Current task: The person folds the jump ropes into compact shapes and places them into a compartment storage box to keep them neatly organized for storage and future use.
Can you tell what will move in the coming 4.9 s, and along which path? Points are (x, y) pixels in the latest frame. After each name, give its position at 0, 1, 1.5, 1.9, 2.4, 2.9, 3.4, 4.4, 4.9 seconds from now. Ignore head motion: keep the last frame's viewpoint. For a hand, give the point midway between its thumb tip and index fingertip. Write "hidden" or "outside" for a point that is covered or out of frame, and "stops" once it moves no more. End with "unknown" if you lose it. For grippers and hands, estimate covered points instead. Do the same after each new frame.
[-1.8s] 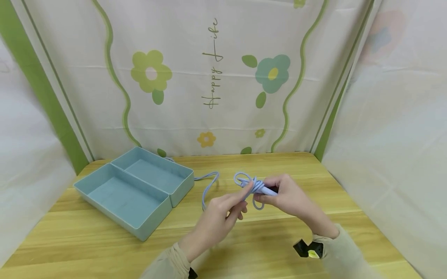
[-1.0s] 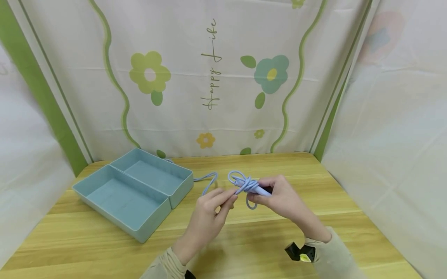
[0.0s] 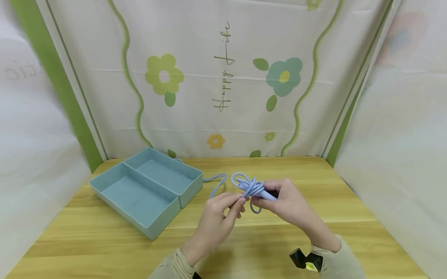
light blue jump rope: (254, 188) (255, 189) (259, 185) (264, 182) (265, 181) (255, 192) (252, 212) (245, 217) (251, 205)
left hand: (247, 203) (249, 205) (252, 210) (250, 211) (247, 213) (248, 218) (242, 220) (243, 206) (248, 198)
right hand: (252, 202) (252, 203) (255, 196) (257, 192) (259, 192) (251, 203) (252, 227) (249, 229) (250, 215)

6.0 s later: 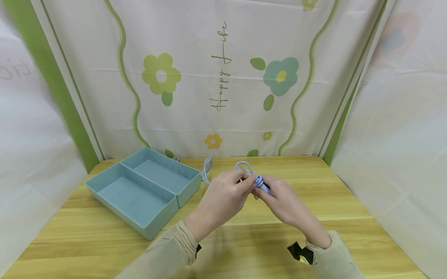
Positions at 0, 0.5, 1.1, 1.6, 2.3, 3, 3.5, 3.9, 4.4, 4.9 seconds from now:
left hand: (256, 184) (252, 184) (245, 192) (247, 198) (245, 196) (244, 198) (243, 199) (244, 198) (248, 198) (248, 216)
right hand: (254, 191) (252, 192) (252, 190) (256, 186) (260, 187) (257, 189) (250, 194) (251, 192) (258, 187) (251, 201)

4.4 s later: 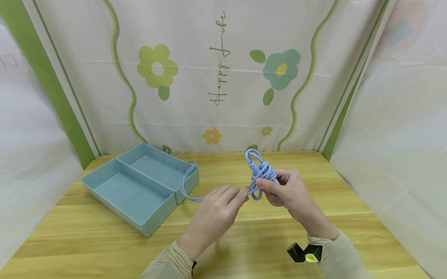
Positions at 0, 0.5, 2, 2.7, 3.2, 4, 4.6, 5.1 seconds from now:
light blue jump rope: (264, 173) (256, 185) (244, 211) (240, 209) (242, 207) (254, 187) (255, 179) (255, 176)
left hand: (249, 196) (248, 214) (234, 205) (236, 201) (240, 197) (248, 181) (253, 185) (255, 188)
right hand: (258, 185) (251, 199) (245, 226) (239, 215) (247, 215) (251, 194) (252, 185) (251, 188)

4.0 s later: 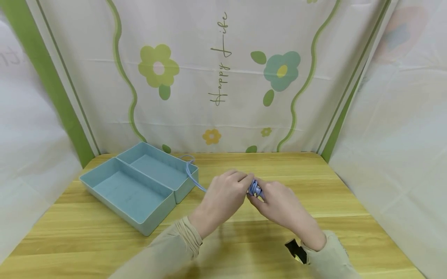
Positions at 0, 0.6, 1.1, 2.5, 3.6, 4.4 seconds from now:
light blue jump rope: (254, 188) (255, 179) (255, 176) (261, 175) (262, 174) (265, 174)
left hand: (248, 181) (253, 185) (255, 189) (251, 192) (253, 195) (254, 200)
right hand: (251, 194) (252, 186) (251, 189) (253, 196) (257, 184) (258, 183)

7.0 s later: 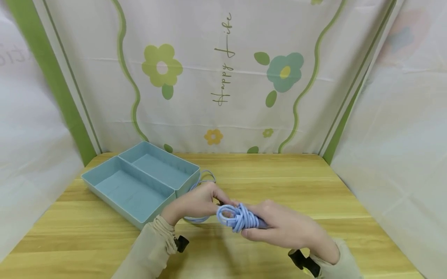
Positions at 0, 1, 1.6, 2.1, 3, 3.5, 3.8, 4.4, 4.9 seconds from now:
light blue jump rope: (243, 218) (250, 216) (242, 222) (243, 215) (254, 187) (256, 188) (256, 185) (257, 184) (260, 181)
left hand: (235, 216) (230, 206) (239, 206) (243, 204) (258, 198) (255, 197) (254, 196) stops
right hand: (241, 232) (251, 230) (242, 233) (243, 225) (247, 199) (251, 199) (254, 199) (257, 199) (259, 195)

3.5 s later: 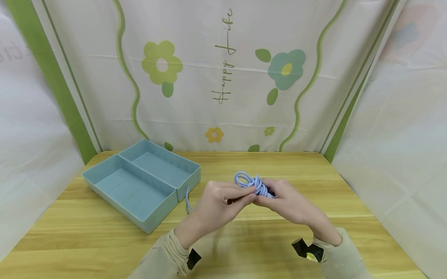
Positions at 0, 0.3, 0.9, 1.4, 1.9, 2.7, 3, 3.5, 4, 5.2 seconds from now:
light blue jump rope: (257, 187) (258, 185) (258, 184) (261, 180) (262, 178) (266, 175) (272, 173) (269, 185) (264, 200) (262, 224)
left hand: (257, 196) (256, 196) (254, 198) (253, 196) (252, 197) (252, 198) (251, 198) (249, 204) (247, 211) (241, 209)
right hand: (252, 198) (255, 199) (258, 198) (261, 194) (264, 192) (262, 182) (267, 179) (264, 187) (269, 214) (266, 238)

